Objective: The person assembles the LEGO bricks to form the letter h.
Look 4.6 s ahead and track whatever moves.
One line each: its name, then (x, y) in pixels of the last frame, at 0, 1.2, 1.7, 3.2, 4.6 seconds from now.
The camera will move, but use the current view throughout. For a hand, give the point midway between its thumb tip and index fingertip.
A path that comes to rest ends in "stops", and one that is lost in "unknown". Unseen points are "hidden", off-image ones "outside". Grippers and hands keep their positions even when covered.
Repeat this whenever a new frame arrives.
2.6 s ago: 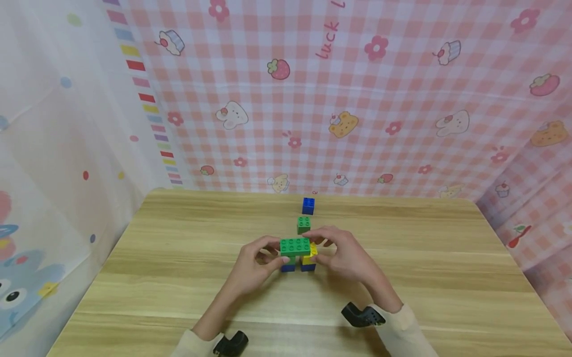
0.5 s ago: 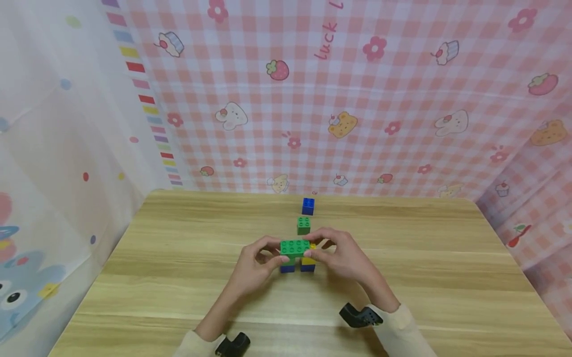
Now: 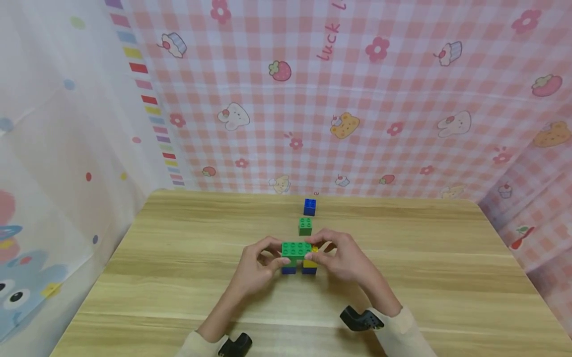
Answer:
right hand: (302, 246) (301, 251) (304, 244) (308, 225) (304, 228)

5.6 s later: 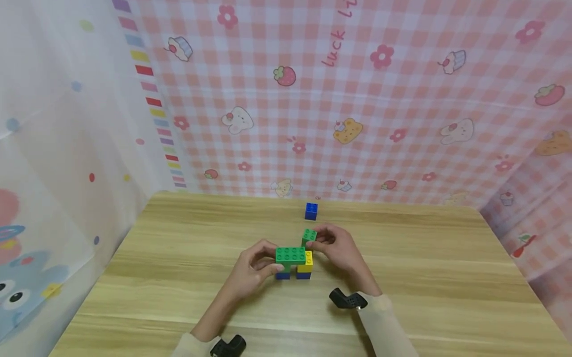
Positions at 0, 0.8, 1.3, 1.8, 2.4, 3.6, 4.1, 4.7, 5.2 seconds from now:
small green brick: (309, 237) (307, 231) (302, 229) (298, 231) (289, 239) (286, 245) stops
right hand: (307, 236) (304, 229) (301, 226) (296, 228) (288, 236) (285, 243) stops

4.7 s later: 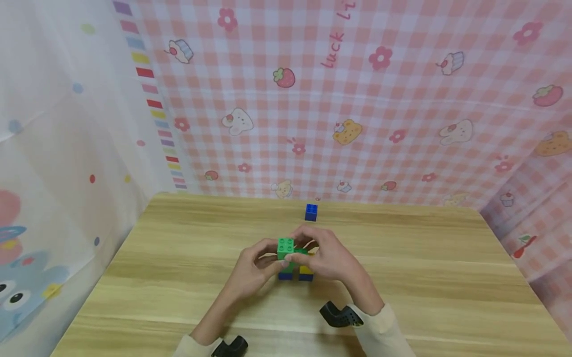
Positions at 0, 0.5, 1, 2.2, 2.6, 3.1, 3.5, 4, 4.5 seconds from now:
right hand: (285, 247) (288, 247) (302, 238) (313, 216) (312, 210) (310, 207) (305, 208) (308, 209) (309, 213)

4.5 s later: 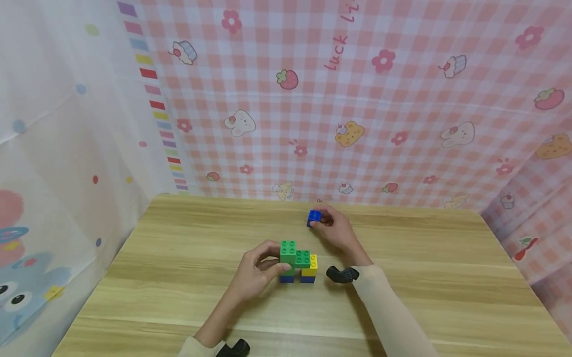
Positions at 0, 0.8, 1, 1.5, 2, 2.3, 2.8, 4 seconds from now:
small blue brick: (314, 218) (318, 225) (320, 225) (321, 226) (321, 226) (321, 225) (317, 226) (307, 228)

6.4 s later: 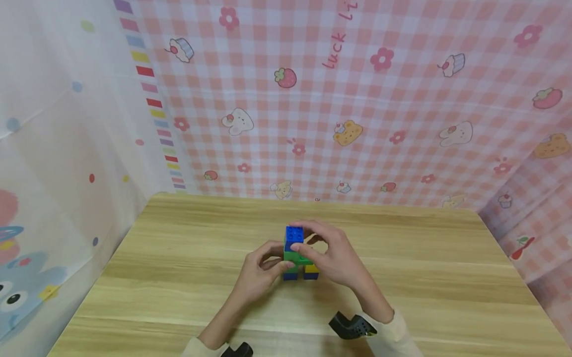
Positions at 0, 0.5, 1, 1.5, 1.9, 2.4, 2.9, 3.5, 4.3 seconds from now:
right hand: (290, 233) (289, 233) (289, 233) (289, 233) (288, 235) (287, 235) (288, 235) (301, 241) (313, 257)

